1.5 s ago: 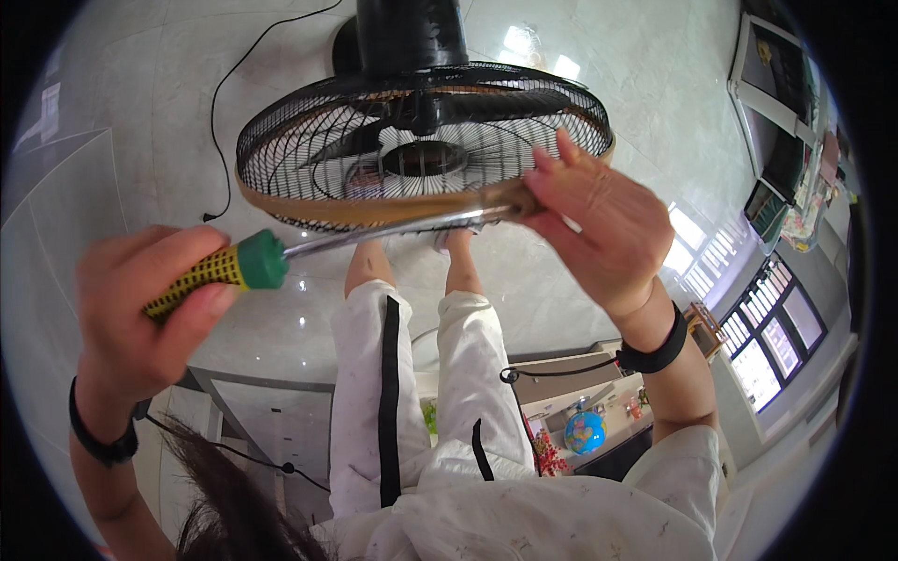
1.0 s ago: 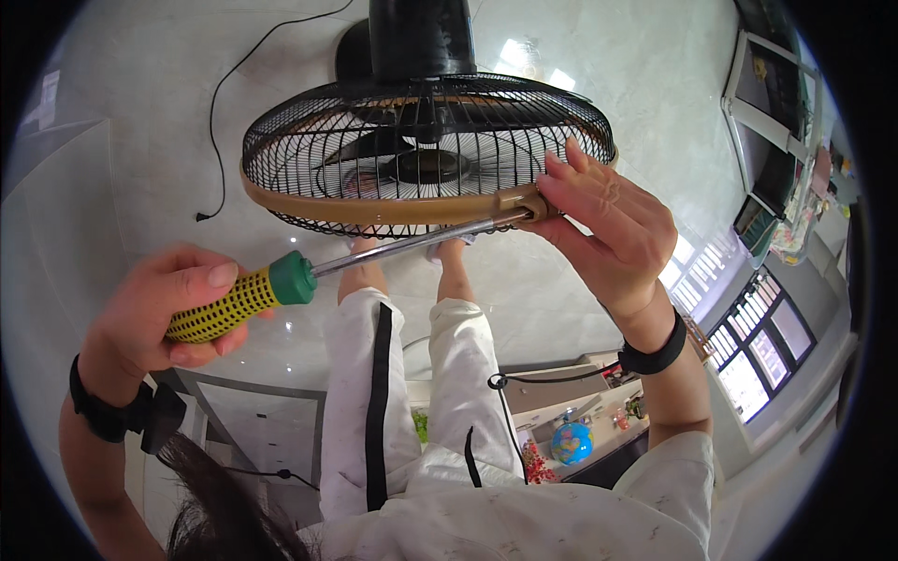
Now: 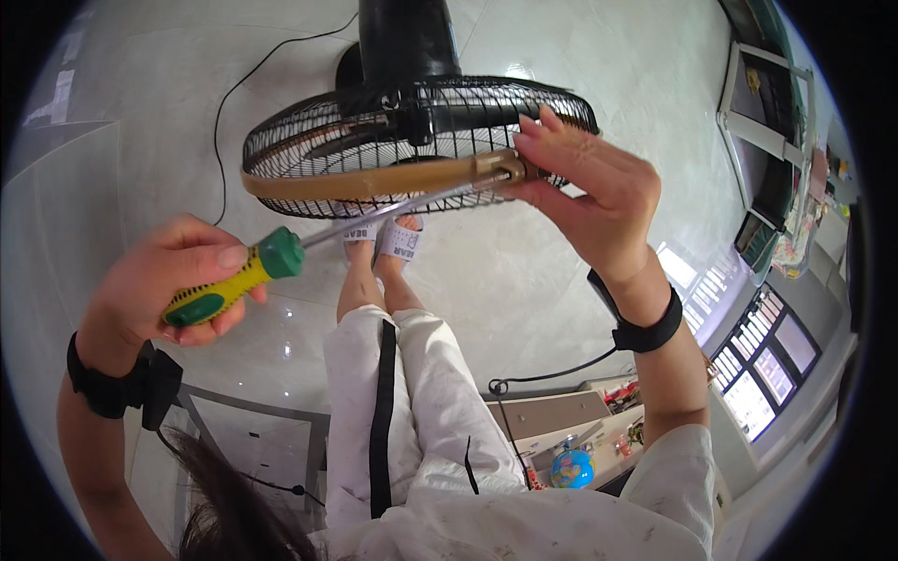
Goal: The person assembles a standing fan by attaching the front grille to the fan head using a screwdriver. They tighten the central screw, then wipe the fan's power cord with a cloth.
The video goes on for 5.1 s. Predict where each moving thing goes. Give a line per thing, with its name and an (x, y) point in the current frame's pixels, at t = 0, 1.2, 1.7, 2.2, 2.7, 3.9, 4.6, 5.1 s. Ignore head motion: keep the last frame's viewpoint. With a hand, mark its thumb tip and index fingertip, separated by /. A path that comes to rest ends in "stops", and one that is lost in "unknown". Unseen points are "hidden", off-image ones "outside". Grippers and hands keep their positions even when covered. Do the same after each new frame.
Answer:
yellow and green screwdriver: (295, 248) (198, 277) (240, 259) (256, 278) stops
gray-green cloth: hidden (141, 312) (141, 312) (145, 306) (172, 273) (165, 239) (203, 215) (207, 183)
black power cord: (239, 83) (239, 83) (239, 83) (239, 83) (237, 94) (224, 163) (252, 133) (229, 104)
left hand: (237, 250)/(252, 300) (206, 287)/(199, 286) (242, 271)/(238, 270) (177, 293)/(168, 303) (184, 265)/(177, 266) (212, 208)/(201, 199) (240, 194)/(232, 183) (229, 155)/(244, 140)
right hand: (512, 181)/(520, 139) (515, 227)/(516, 204) (293, 221)/(287, 219) (277, 173)/(275, 170) (242, 197)/(235, 195) (144, 233)/(152, 221) (147, 178)/(168, 201) (247, 183)/(218, 165)

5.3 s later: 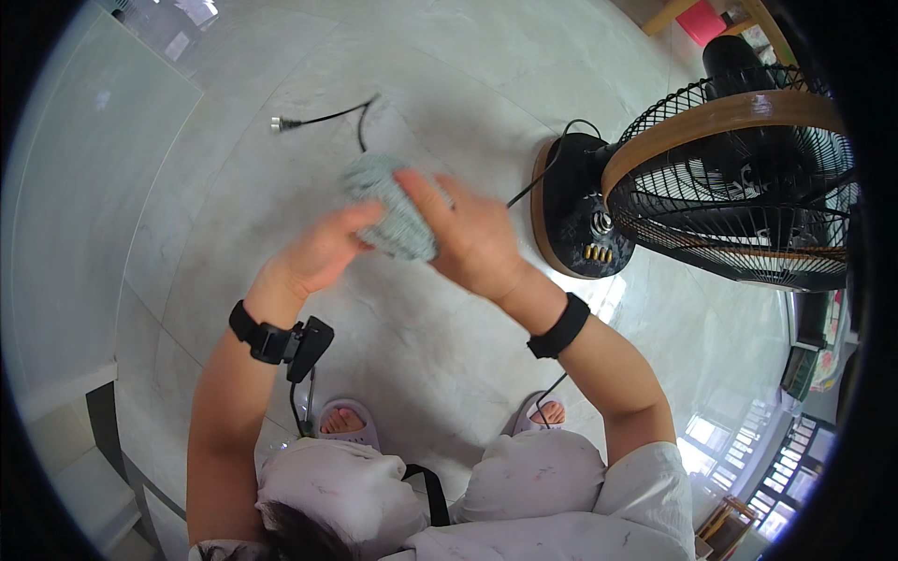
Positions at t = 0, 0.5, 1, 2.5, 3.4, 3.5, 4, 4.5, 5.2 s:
gray-green cloth: (393, 208) (448, 180) (520, 101) (201, 271) (182, 384) (179, 382) (158, 373) stops
black power cord: (514, 201) (366, 181) (386, 117) (394, 199) (306, 281) (343, 261) (368, 251) (425, 208) hidden
left hand: (368, 174)/(406, 178) (305, 107)/(323, 150) (152, 132)/(171, 178) (183, 291)/(182, 253) (157, 358)/(147, 344) (159, 363)/(139, 356) (260, 334)/(265, 338) (171, 438)/(205, 391) unknown
right hand: (420, 224)/(390, 176) (464, 191)/(440, 161) (545, 105)/(533, 79) (271, 280)/(254, 207) (406, 212)/(425, 211) (394, 229)/(419, 224) (335, 263)/(360, 232) (478, 452)/(479, 433) unknown

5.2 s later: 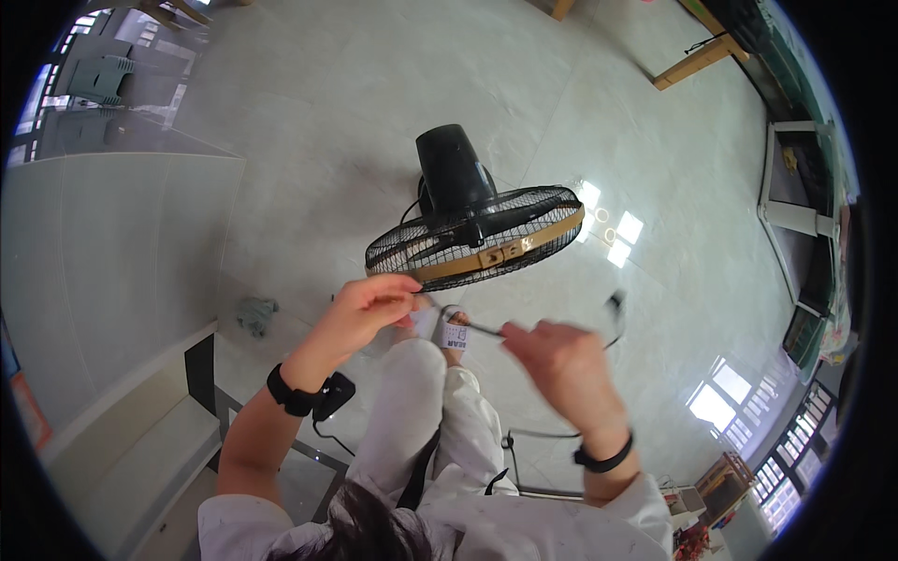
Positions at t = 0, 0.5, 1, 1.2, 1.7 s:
black power cord: (470, 325) (492, 190) (403, 171) (411, 173) (408, 233)
left hand: (395, 301)/(407, 283) (426, 214)/(423, 212) (404, 155)/(402, 115) (406, 160)/(418, 141) (399, 239)/(401, 231)
right hand: (505, 349)/(504, 335) (587, 183)/(587, 183) (514, 202)/(510, 200) (516, 198)/(510, 194) (508, 215)/(507, 209)

